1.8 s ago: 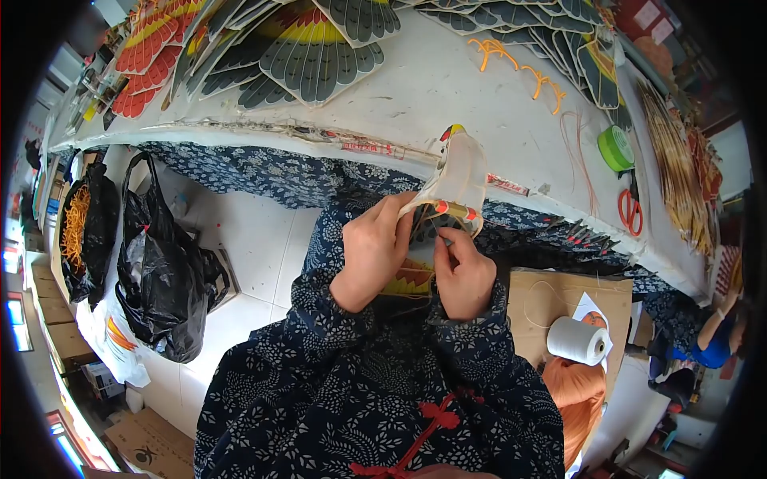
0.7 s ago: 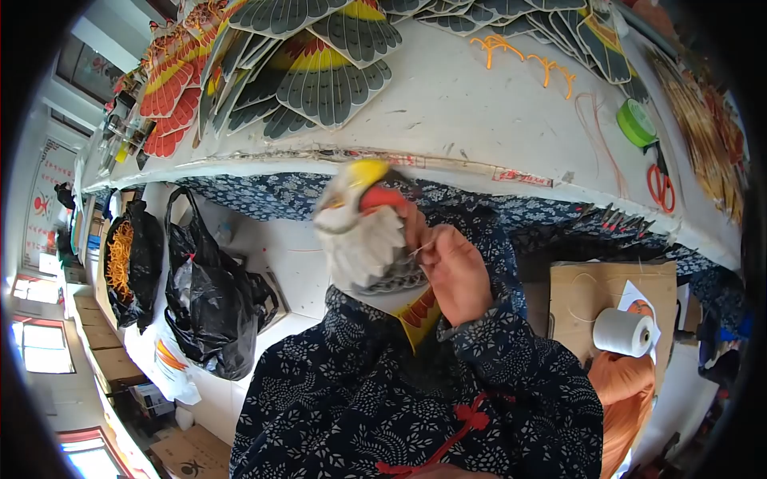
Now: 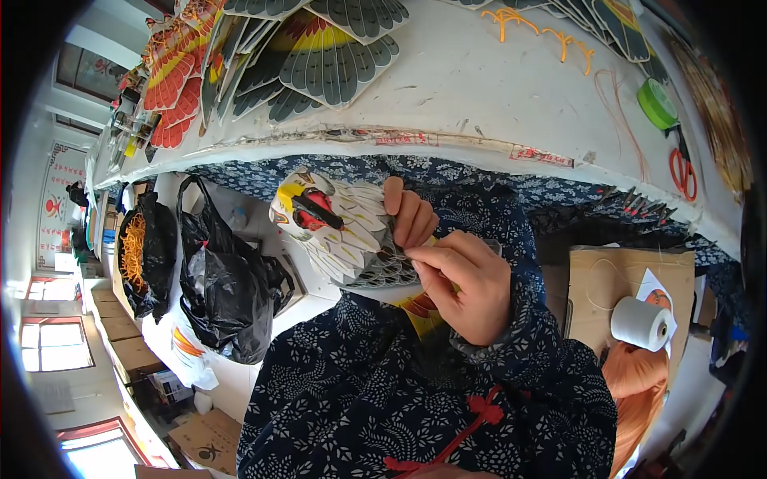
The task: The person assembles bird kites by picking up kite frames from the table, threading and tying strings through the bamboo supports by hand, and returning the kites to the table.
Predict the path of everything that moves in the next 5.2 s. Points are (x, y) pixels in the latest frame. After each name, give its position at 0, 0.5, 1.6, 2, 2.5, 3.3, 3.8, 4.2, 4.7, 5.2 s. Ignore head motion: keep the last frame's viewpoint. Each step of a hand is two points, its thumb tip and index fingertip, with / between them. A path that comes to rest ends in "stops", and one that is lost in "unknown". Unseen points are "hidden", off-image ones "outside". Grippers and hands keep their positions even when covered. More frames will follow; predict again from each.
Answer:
grey and yellow bird kite: (372, 249) (370, 250) (489, 225) (494, 222) (493, 222) (458, 210) (456, 205) (458, 196) (457, 204) (454, 203)
thin pink string: (403, 253) (400, 253) hidden hidden hidden hidden (462, 186) (471, 179) (503, 149) (463, 146)
left hand: (378, 204)/(386, 210) (364, 211)/(387, 211) (464, 168)/(464, 162) (477, 198)/(478, 178) (485, 191)/(493, 183) (451, 168)/(453, 158) (440, 164)/(446, 151) (456, 188)/(459, 165) (460, 185)/(458, 180) (457, 171)/(452, 162)
right hand: (423, 262)/(418, 249) (423, 264)/(417, 251) (497, 163)/(472, 155) (497, 167)/(469, 154) (503, 173)/(471, 151) (474, 199)/(480, 180) (474, 199)/(477, 193) (495, 178)/(493, 177) (536, 110)/(537, 103) (472, 132)/(473, 122)

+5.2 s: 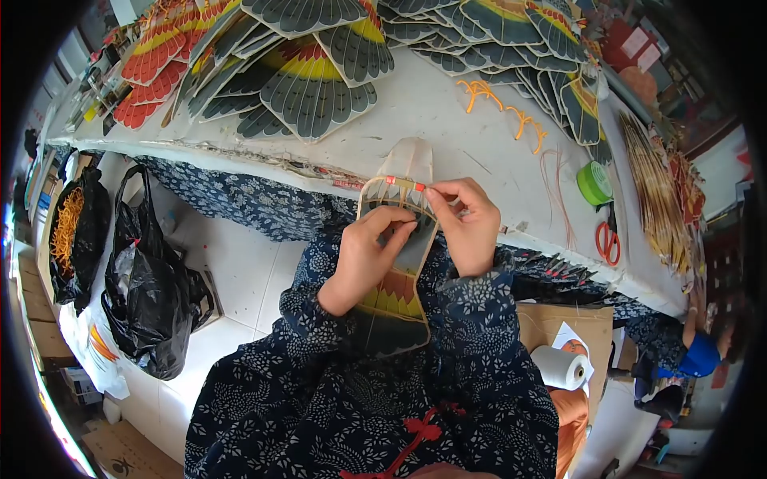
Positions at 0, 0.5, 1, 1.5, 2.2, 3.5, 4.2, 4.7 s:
grey and yellow bird kite: (403, 254) (407, 257) (408, 256) (400, 252) (386, 249) (394, 253) (394, 252) (378, 219)
thin pink string: (421, 206) (418, 215) (420, 215) (412, 228) (383, 236) (398, 234) (398, 235) hidden
left hand: (410, 226)/(407, 218) (411, 223)/(411, 215) (412, 225)/(414, 219) (405, 234)/(407, 247) (379, 240)/(378, 234) (390, 242)/(389, 233) (387, 246)/(386, 239) (352, 222)/(348, 222)
right hand: (431, 196)/(434, 187) (425, 218)/(426, 211) (425, 219)/(426, 211) (411, 242)/(415, 239) (389, 242)/(391, 240) (405, 236)/(397, 231) (409, 236)/(410, 223) (446, 269)/(456, 243)

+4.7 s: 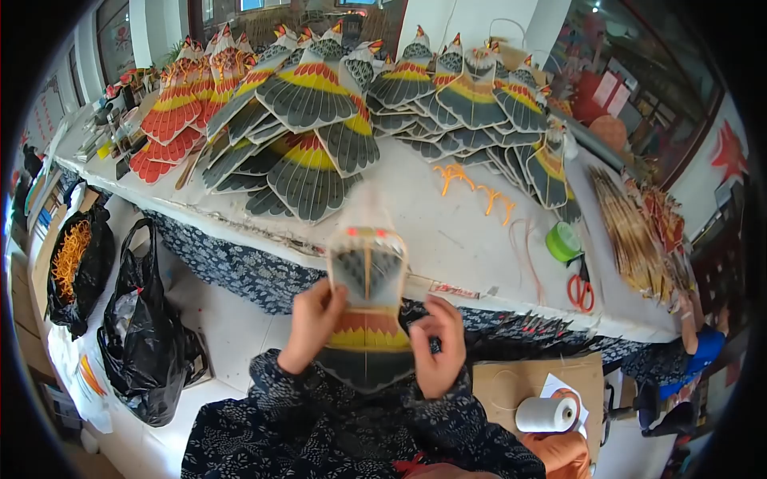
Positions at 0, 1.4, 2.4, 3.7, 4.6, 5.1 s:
grey and yellow bird kite: (367, 293) (430, 78) stops
thin pink string: (527, 254) hidden (527, 264) (417, 344) stops
left hand: (345, 292)/(341, 292) (380, 232)/(373, 234) (336, 374)/(330, 348) (413, 350)/(405, 347) (413, 349)/(407, 347) unknown
right hand: (420, 325)/(427, 305) (452, 175)/(451, 171) (520, 284)/(525, 289) (424, 349)/(417, 343) (417, 353)/(412, 344) (416, 352)/(409, 346)

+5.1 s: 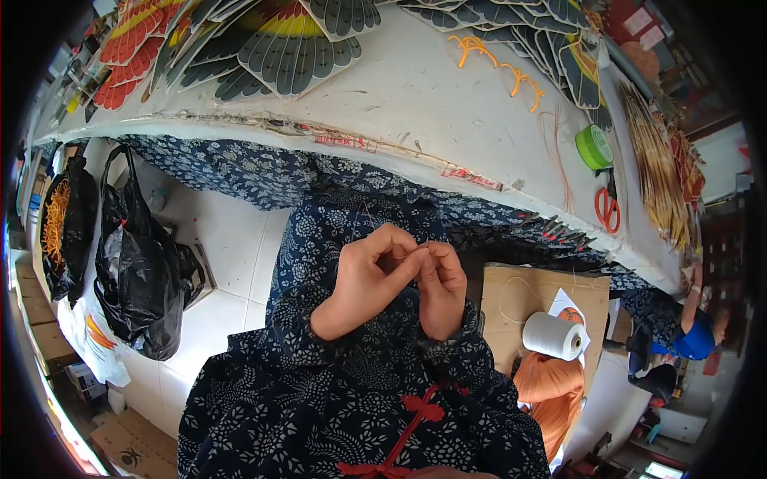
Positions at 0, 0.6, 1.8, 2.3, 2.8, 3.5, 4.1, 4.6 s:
grey and yellow bird kite: outside outside outside (438, 141) (349, 221) (400, 235) (388, 238) (396, 229)
thin pink string: (423, 244) (400, 251) (435, 230) hidden hidden (435, 209) hidden hidden
right hand: (426, 258)/(418, 248) (414, 263)/(408, 263) (426, 240)/(410, 235) (451, 242)/(441, 243) (406, 282)/(405, 271) (450, 221)/(452, 210) (440, 228)/(448, 210) (445, 238)/(456, 218)

